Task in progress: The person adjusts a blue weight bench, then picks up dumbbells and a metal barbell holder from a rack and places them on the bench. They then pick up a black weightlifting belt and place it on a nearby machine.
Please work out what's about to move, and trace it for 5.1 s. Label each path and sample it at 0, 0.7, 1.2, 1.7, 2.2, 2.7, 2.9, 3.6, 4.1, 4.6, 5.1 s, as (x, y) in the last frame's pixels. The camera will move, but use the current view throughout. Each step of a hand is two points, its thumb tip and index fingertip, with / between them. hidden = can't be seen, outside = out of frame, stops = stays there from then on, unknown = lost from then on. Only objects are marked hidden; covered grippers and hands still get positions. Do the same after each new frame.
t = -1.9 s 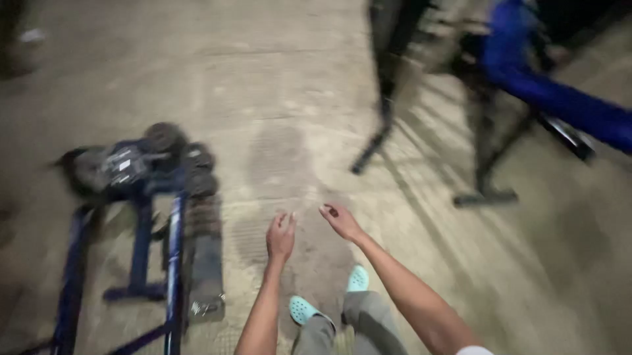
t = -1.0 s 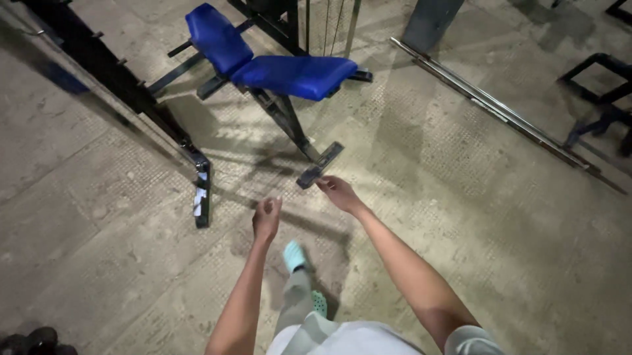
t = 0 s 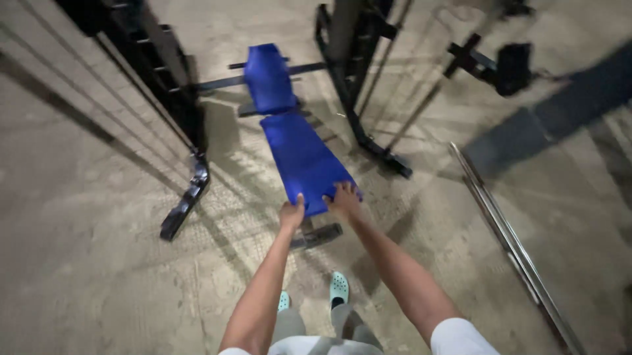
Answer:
blue padded weight bench: (293, 141) (297, 134) (293, 132) (292, 146) (288, 148) (284, 148) (284, 150) (278, 156) (273, 158) (266, 175) (276, 192)
left hand: (302, 194)/(294, 206) (294, 182)/(285, 202) (284, 177)/(282, 192) (281, 186)/(278, 202) (276, 190)/(271, 203) (272, 189)/(267, 205) (272, 192)/(266, 207) (265, 197)/(260, 213) (262, 201)/(259, 217) (266, 233)/(264, 250) (274, 254)/(268, 272)
right hand: (323, 198)/(336, 182) (330, 171)/(345, 182) (330, 164)/(338, 175) (328, 177)/(336, 186) (324, 179)/(335, 183) (318, 176)/(334, 182) (318, 177)/(335, 184) (313, 182)/(326, 189) (309, 182)/(322, 190) (314, 207)/(327, 213) (318, 230)/(327, 232)

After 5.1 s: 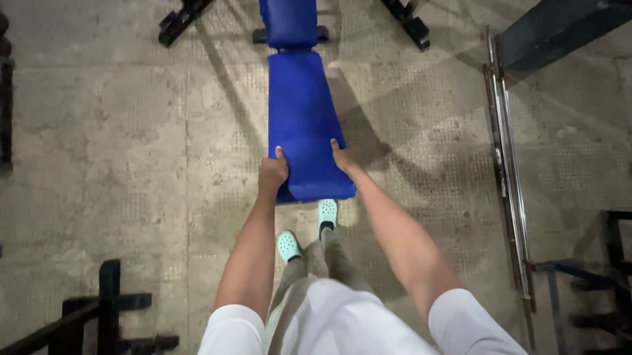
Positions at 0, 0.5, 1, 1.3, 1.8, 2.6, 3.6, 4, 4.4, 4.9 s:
blue padded weight bench: (300, 89) (301, 105) (300, 104) (303, 111) (323, 113) (278, 181) (279, 199) (267, 203) (268, 225) (281, 225)
left hand: (280, 146)/(272, 163) (296, 161)/(277, 171) (287, 147)/(272, 164) (285, 151)/(278, 156) (312, 162)/(298, 179) (306, 240)/(308, 251) (301, 246)/(304, 260) (300, 250)/(305, 261) (311, 258)/(316, 270) (356, 248)/(337, 272)
right hand: (331, 139)/(341, 145) (310, 161)/(326, 149) (318, 152)/(333, 162) (320, 151)/(334, 156) (351, 153)/(357, 153) (337, 205)/(353, 184) (334, 209)/(337, 189) (325, 206)/(334, 189) (335, 212)/(330, 194) (347, 202)/(346, 183)

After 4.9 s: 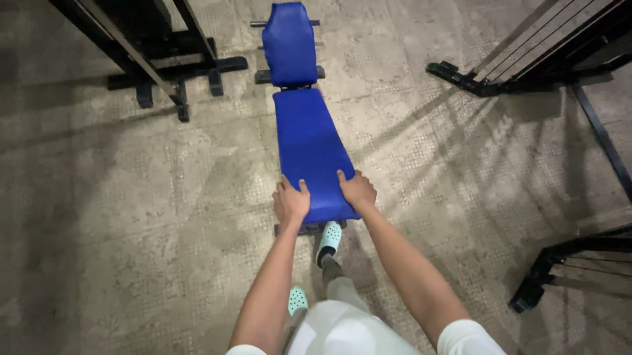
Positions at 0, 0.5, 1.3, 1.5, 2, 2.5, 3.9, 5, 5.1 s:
blue padded weight bench: (304, 120) (309, 113) (313, 110) (310, 110) (309, 108) (309, 97) (299, 90) stops
left hand: (302, 182)/(281, 176) (307, 180)/(297, 170) (301, 173)/(295, 167) (299, 168)/(294, 163) (301, 160)/(296, 158) (306, 148)/(297, 146) (303, 146)/(279, 141) (336, 127)/(310, 110) (335, 125)/(313, 112)
right hand: (337, 171)/(355, 177) (347, 171)/(352, 167) (335, 171)/(342, 160) (333, 171)/(341, 159) (333, 155)/(341, 146) (337, 144)/(346, 138) (327, 143)/(350, 127) (324, 113)/(343, 113) (326, 110)/(343, 109)

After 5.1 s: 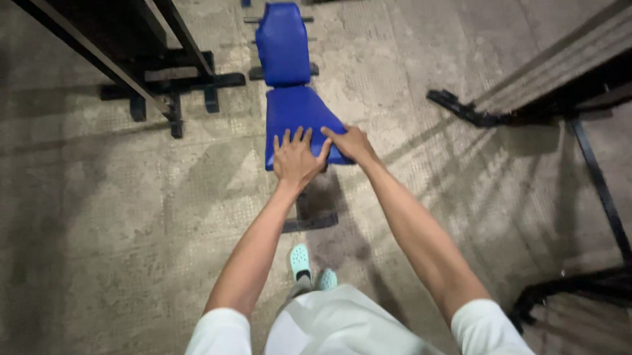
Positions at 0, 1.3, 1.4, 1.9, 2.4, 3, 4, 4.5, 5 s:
blue padded weight bench: (295, 108) (302, 75) (303, 74) (304, 75) (297, 78) (280, 74) (241, 71) (228, 78) (225, 108)
left hand: (330, 144)/(309, 129) (325, 49)/(302, 60) (326, 50)/(303, 61) (328, 51)/(307, 62) (323, 59)/(313, 59) (329, 113)/(319, 110) (298, 172)/(294, 172) (289, 176)/(286, 174) (267, 168)/(265, 156)
right hand: (324, 127)/(343, 127) (328, 38)/(336, 47) (334, 43)/(340, 51) (323, 135)/(327, 127) (337, 82)/(359, 64) (304, 74)/(310, 45) (266, 90)/(248, 60) (239, 98)/(225, 55) (232, 91)/(226, 43)

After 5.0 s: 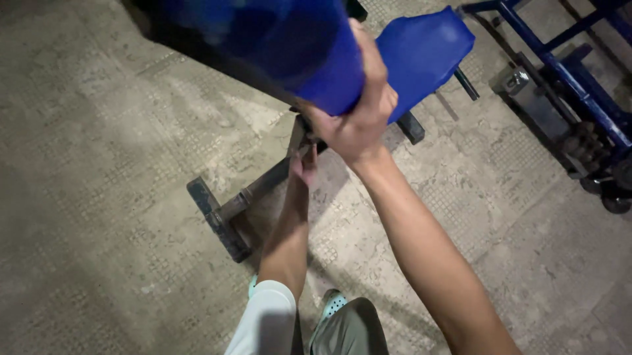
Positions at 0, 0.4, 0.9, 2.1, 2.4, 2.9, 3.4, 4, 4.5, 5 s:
blue padded weight bench: (316, 69) (325, 71) (312, 68) (281, 155) (300, 163) (324, 184) (335, 164) (358, 168) stops
left hand: (292, 145)/(305, 136) (288, 142)/(302, 136) (263, 146)/(271, 141) (226, 256)/(228, 229) outside outside (192, 312)/(151, 312) (268, 308)/(238, 288) (379, 294)/(350, 249) (445, 188)/(431, 138)
right hand: (295, 86)/(361, 35) (287, 72)/(351, 34) unknown

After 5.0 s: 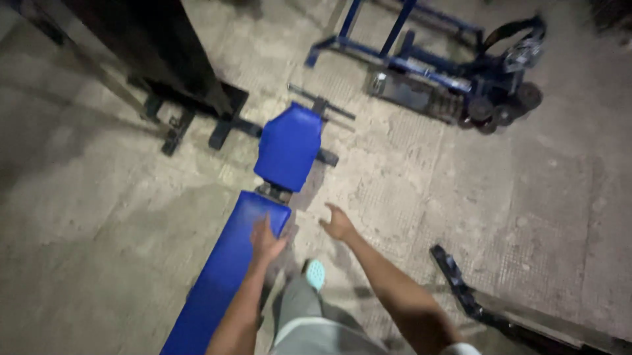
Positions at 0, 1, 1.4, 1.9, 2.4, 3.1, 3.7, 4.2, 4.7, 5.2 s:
blue padded weight bench: (249, 232) (265, 249) (257, 253) (259, 253) (260, 244) (253, 250) (263, 245) (258, 238) (255, 231) (250, 231)
left hand: (291, 234)/(266, 212) (312, 146)/(298, 120) (305, 138)/(292, 124) (308, 138)/(286, 128) (309, 136)/(289, 129) (313, 125)/(293, 117) (326, 126)/(321, 113) (336, 128)/(331, 114) (334, 123)/(326, 120) (329, 112)/(319, 104)
right hand: (320, 223)/(327, 204) (311, 157)/(318, 151) (305, 162)/(308, 172) (305, 165)/(307, 170) (303, 170)/(307, 175) (305, 175)/(301, 178) (315, 161)/(315, 163) (308, 169)/(306, 165) (302, 158)/(298, 163) (305, 161)/(301, 161)

